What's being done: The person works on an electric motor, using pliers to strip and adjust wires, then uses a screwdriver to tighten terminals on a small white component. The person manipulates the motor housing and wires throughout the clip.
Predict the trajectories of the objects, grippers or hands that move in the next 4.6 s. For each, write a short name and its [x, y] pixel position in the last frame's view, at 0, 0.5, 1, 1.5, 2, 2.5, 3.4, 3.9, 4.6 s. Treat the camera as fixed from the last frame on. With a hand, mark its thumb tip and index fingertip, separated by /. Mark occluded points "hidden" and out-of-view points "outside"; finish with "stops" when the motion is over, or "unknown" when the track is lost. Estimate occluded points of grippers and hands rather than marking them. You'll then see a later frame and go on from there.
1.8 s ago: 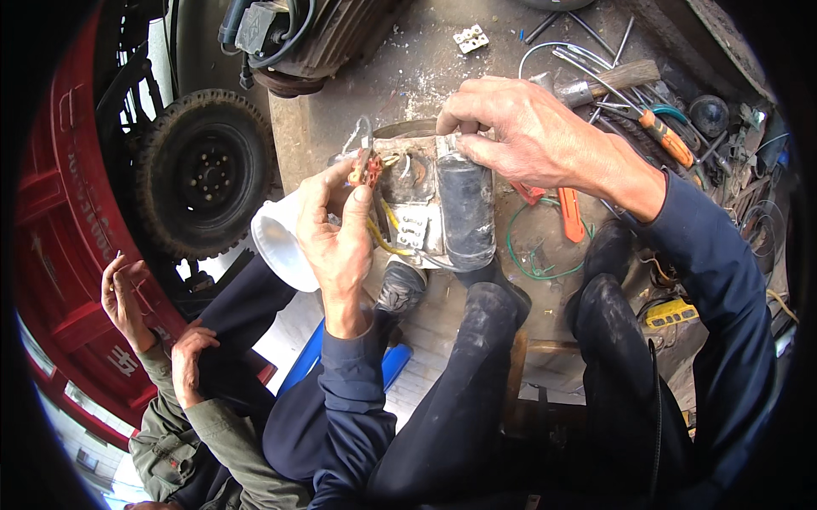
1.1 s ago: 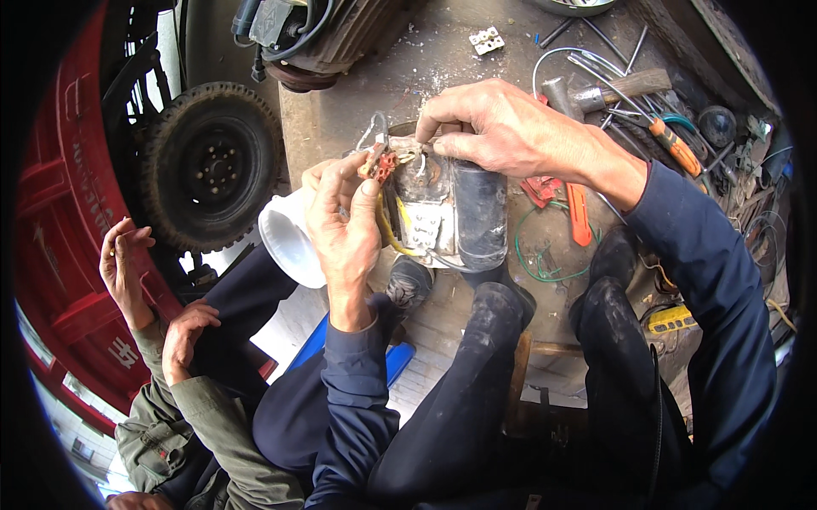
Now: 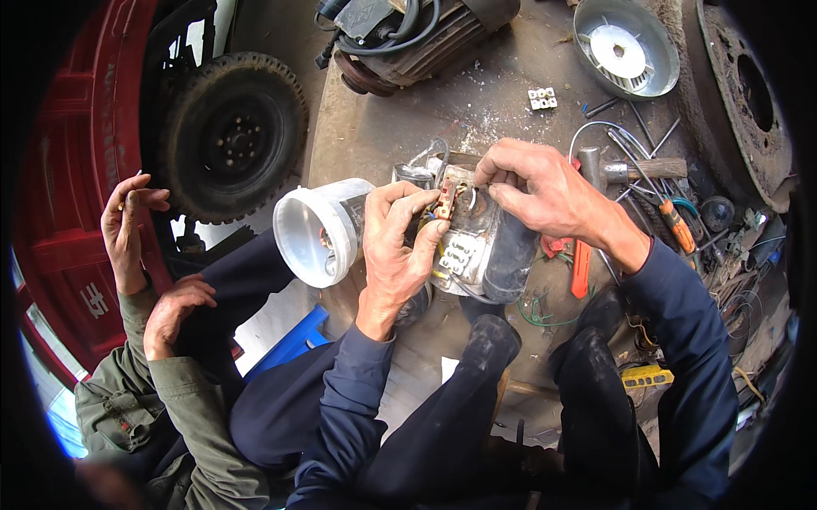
orange terminal block with yellow and blue wires: [447, 199] [450, 203] [454, 207] [463, 202] stops
left hand: [445, 224]/[434, 193] [449, 225]/[439, 195] [457, 227]/[434, 184] [438, 217]/[439, 182] [425, 229]/[418, 222] [441, 254]/[429, 254] [448, 244]/[438, 222] [459, 256]/[449, 234] [435, 230]/[436, 220]
right hand: [501, 188]/[490, 179] [499, 182]/[490, 172] [487, 201]/[485, 171] [482, 222]/[466, 177] stops

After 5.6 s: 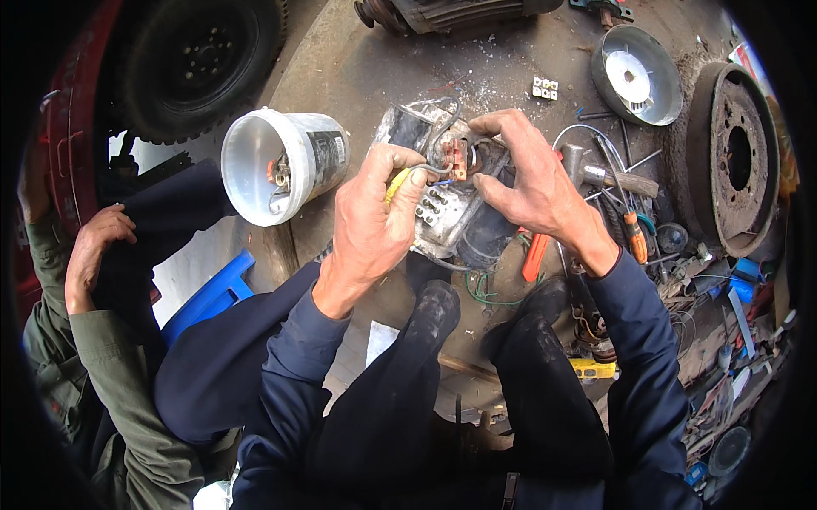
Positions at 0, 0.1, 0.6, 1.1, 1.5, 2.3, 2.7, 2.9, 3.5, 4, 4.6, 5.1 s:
orange terminal block with yellow and blue wires: [457, 157] [457, 159] [459, 156] [454, 164] [452, 165] [455, 164] [451, 163] [448, 160] [489, 154] [468, 149] [478, 146] [489, 147]
left hand: [418, 173]/[416, 166] [418, 173]/[416, 166] [429, 190]/[425, 174] [463, 246]/[474, 211] [471, 260]/[483, 220] [459, 261]/[470, 234] [421, 241]/[413, 220] [391, 219]/[384, 198] [429, 203]/[418, 158] [438, 177]/[432, 151] [438, 170]/[432, 154] [429, 174]/[426, 154]
right hand: [490, 177]/[479, 125] [490, 175]/[478, 124] [483, 183]/[471, 126] [481, 188]/[467, 138] [481, 190]/[468, 142] [476, 189]/[465, 142] [474, 190]/[466, 140] [481, 181]/[476, 146] [478, 166]/[476, 153] [481, 168]/[475, 154] [464, 165]/[464, 153] [460, 173]/[455, 163]

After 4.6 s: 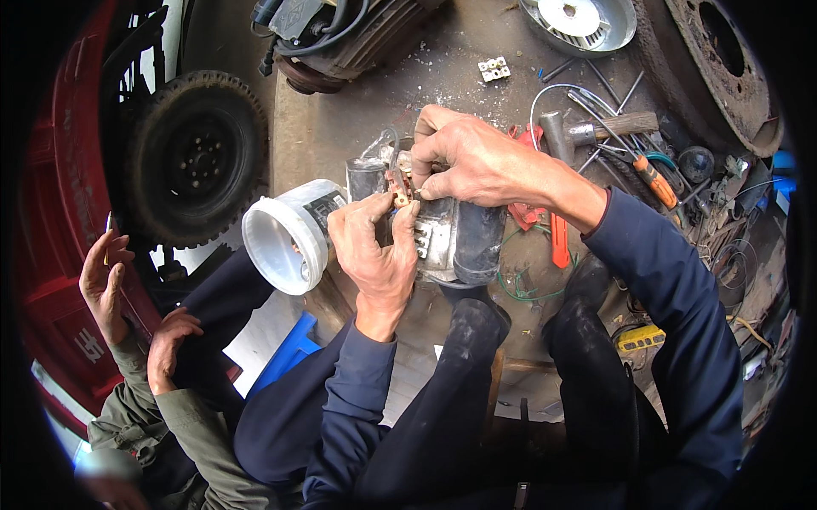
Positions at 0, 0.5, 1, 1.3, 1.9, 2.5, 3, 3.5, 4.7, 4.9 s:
white ceramic terminal block: [423, 241] [423, 241] [423, 241] [423, 241] [428, 242] [428, 226] [413, 209] [408, 185] [405, 175] [407, 170]
left hand: [410, 205]/[391, 197] [403, 212]/[387, 199] [400, 215]/[380, 203] [394, 217]/[370, 204] [429, 258]/[412, 222] [451, 245]/[403, 200] [424, 224]/[390, 181] [420, 204]/[387, 166] [395, 195]/[399, 146] [403, 189]/[397, 146]
right hand: [430, 191]/[427, 179] [430, 200]/[425, 190] [464, 166]/[450, 150] [458, 171]/[442, 157] [438, 193]/[419, 185] [430, 189]/[424, 179] [430, 194]/[425, 185] [429, 190]/[428, 181] [424, 186]/[415, 177] [430, 186]/[417, 177]

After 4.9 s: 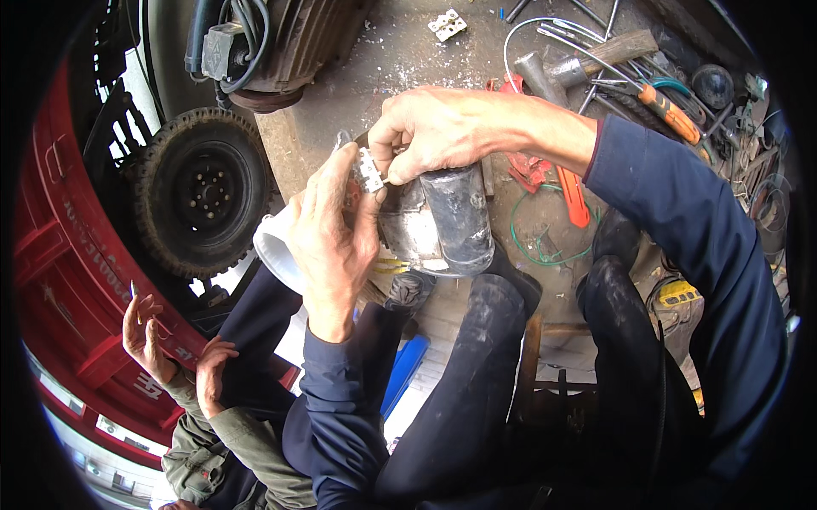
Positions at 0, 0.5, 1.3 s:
white ceramic terminal block: [368, 171] [357, 159] [343, 155]
left hand: [373, 189]/[349, 149] [362, 180]/[344, 136] [350, 168]/[331, 129]
right hand: [401, 178]/[388, 170] [392, 177]/[382, 166] [351, 164]/[340, 147]

